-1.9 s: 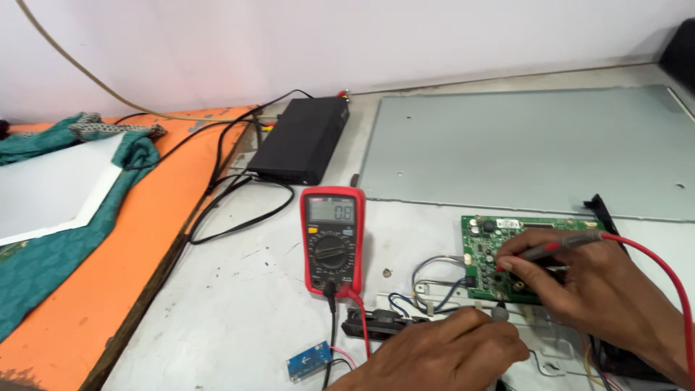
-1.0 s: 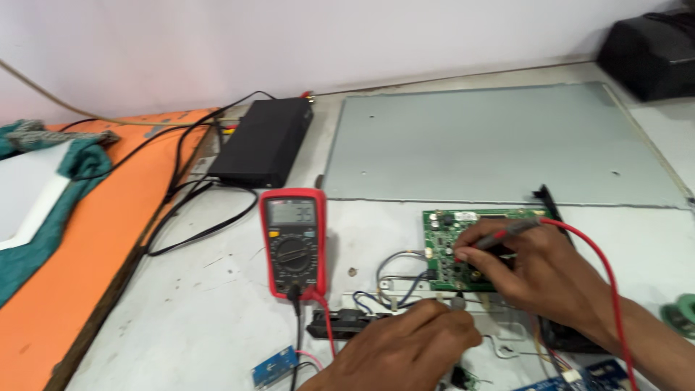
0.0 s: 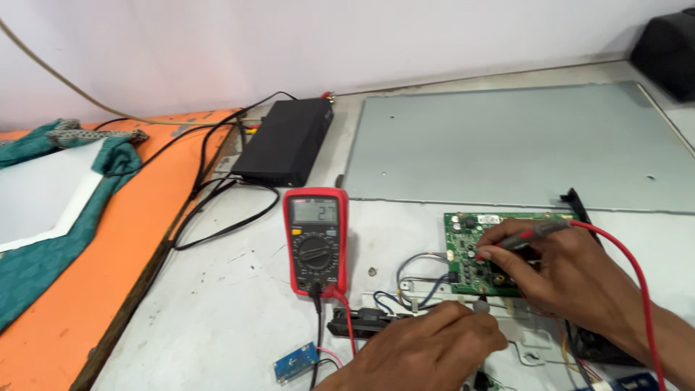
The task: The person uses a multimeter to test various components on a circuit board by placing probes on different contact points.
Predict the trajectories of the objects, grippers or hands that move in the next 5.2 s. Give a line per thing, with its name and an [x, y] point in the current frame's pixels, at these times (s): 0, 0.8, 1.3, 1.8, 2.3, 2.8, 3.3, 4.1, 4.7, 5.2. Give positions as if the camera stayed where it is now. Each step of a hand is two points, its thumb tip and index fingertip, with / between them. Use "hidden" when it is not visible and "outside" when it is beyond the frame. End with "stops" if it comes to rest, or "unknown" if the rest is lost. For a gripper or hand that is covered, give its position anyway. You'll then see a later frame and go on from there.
red multimeter probe: [526, 237] [525, 231] [525, 238] [527, 242] [528, 247] [561, 204] [537, 217] [526, 226] [519, 229] [524, 236]
right hand: [484, 253]/[485, 243] [485, 249]/[481, 243] [479, 260]/[479, 259] [488, 267]/[485, 262] [489, 272]/[490, 268] [513, 220]/[503, 227] [497, 229]/[495, 239] [485, 243]/[484, 244] [486, 246]/[485, 247] [487, 254]/[491, 253]

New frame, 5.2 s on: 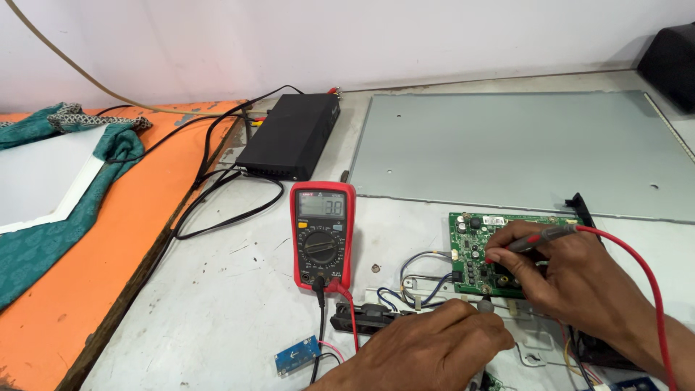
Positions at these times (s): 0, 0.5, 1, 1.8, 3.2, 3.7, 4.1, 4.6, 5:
red multimeter probe: [531, 240] [531, 241] [533, 242] [533, 241] [537, 258] [542, 271] [541, 272] [543, 270] [538, 274]
right hand: [493, 257]/[497, 255] [494, 258]/[496, 255] [495, 256]/[498, 254] [492, 257]/[492, 248] [496, 272]/[493, 261] [503, 281]/[493, 269] stops

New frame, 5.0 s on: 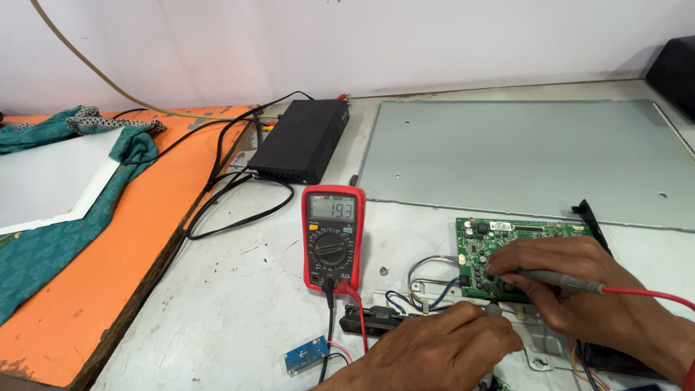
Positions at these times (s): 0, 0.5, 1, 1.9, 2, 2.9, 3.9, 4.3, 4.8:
red multimeter probe: [545, 277] [543, 273] [542, 271] [538, 269] [534, 267] [628, 191] [632, 190] stops
left hand: [493, 368]/[507, 342] [488, 368]/[502, 342] [493, 367]/[502, 342] [483, 372]/[499, 341] [488, 369]/[499, 340] [488, 364]/[493, 338] stops
right hand: [511, 285]/[495, 273] [509, 282]/[495, 270] [505, 282]/[491, 271] [507, 277]/[490, 264] [500, 275]/[487, 263] [585, 182]/[569, 187] [587, 180]/[570, 187] [585, 180]/[571, 186] [589, 177]/[575, 184]

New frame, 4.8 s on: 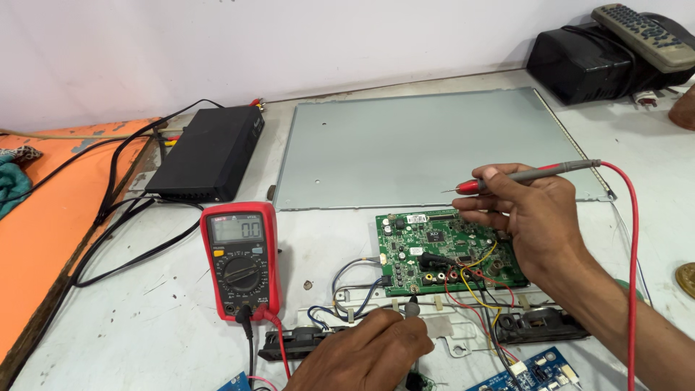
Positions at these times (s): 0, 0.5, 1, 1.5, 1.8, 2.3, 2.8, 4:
red multimeter probe: [527, 175] [561, 155] [538, 164] [534, 167] [536, 166] [536, 164] [530, 165] [520, 176]
right hand: [489, 170]/[480, 176] [518, 151]/[510, 156] [497, 167]/[488, 174] [496, 169]/[487, 177] [497, 168]/[489, 174] [496, 169]/[488, 174] [491, 177]/[484, 175] [486, 199]/[483, 198]

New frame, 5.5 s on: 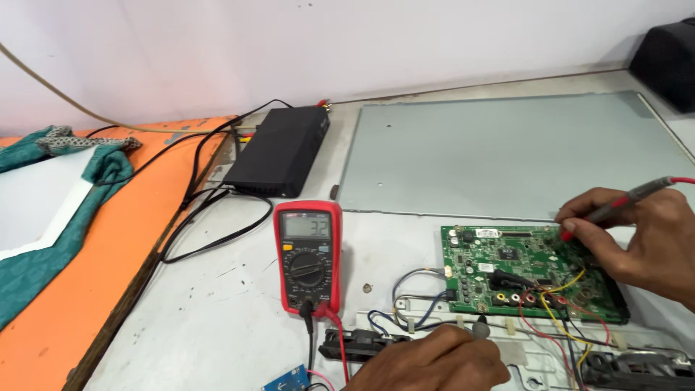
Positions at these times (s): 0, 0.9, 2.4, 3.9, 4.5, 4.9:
red multimeter probe: [614, 206] [601, 202] [607, 201] [622, 186] [632, 177] [628, 183]
left hand: outside/[492, 375] [479, 390]/[483, 366] outside/[485, 370] [479, 388]/[478, 363] [471, 382]/[483, 363] [465, 376]/[482, 363]
right hand: [569, 222]/[564, 217] [562, 221]/[558, 220] [567, 221]/[564, 219] [576, 199]/[570, 200] [581, 186]/[578, 189] [574, 191]/[566, 197]

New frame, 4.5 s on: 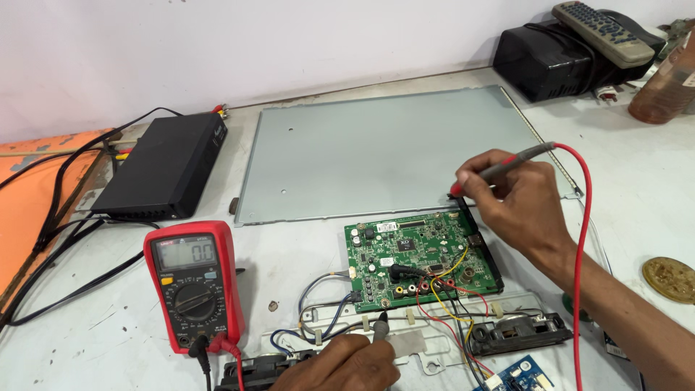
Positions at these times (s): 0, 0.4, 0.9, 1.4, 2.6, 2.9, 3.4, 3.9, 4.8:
red multimeter probe: [502, 166] [498, 172] [491, 182] [482, 187] [487, 188] [485, 188] [486, 189] [495, 189] [486, 187]
left hand: [385, 383]/[392, 362] [380, 377]/[392, 362] [380, 377]/[390, 363] [386, 384]/[392, 364] outside/[394, 367] outside/[393, 366] outside/[392, 366] outside/[399, 370] outside/[388, 365]
right hand: [465, 178]/[464, 180] [458, 183]/[454, 188] [453, 198]/[449, 202] [449, 202]/[447, 205] [452, 204]/[453, 204] [450, 201]/[449, 202] [451, 201]/[450, 203] [456, 204]/[459, 205] [449, 202]/[451, 206]

